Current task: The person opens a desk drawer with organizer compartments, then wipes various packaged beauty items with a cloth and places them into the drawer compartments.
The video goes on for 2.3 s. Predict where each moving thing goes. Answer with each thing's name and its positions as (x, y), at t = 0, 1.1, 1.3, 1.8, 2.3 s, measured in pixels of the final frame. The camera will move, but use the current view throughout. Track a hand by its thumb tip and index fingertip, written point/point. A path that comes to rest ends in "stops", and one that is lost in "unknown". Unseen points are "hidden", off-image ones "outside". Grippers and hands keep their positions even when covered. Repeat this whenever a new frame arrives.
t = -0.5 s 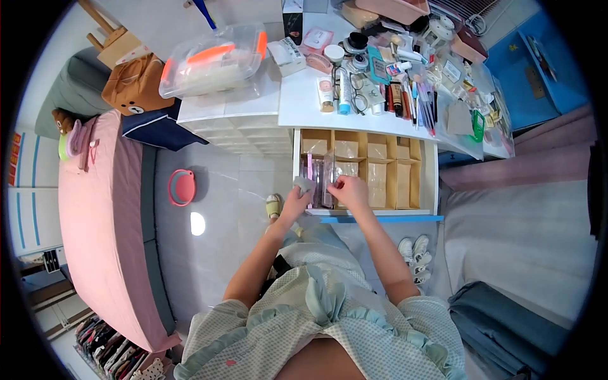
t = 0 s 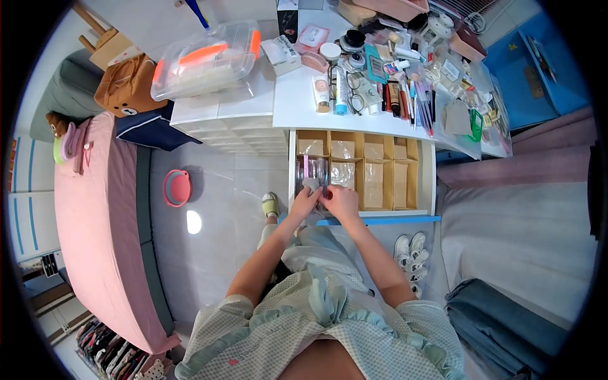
gray and pink cloth: (311, 185) (309, 184) (305, 180) (301, 177) (265, 168)
slim clear beauty package: (324, 178) (324, 180) (320, 193) stops
left hand: (319, 188)/(315, 195) (315, 196)/(309, 194) (306, 186)/(306, 191) (278, 185)/(284, 177) (247, 173)/(245, 150)
right hand: (319, 196)/(330, 195) (326, 194)/(330, 191) (322, 189)/(321, 187) (311, 182)/(309, 170) (275, 154)/(278, 132)

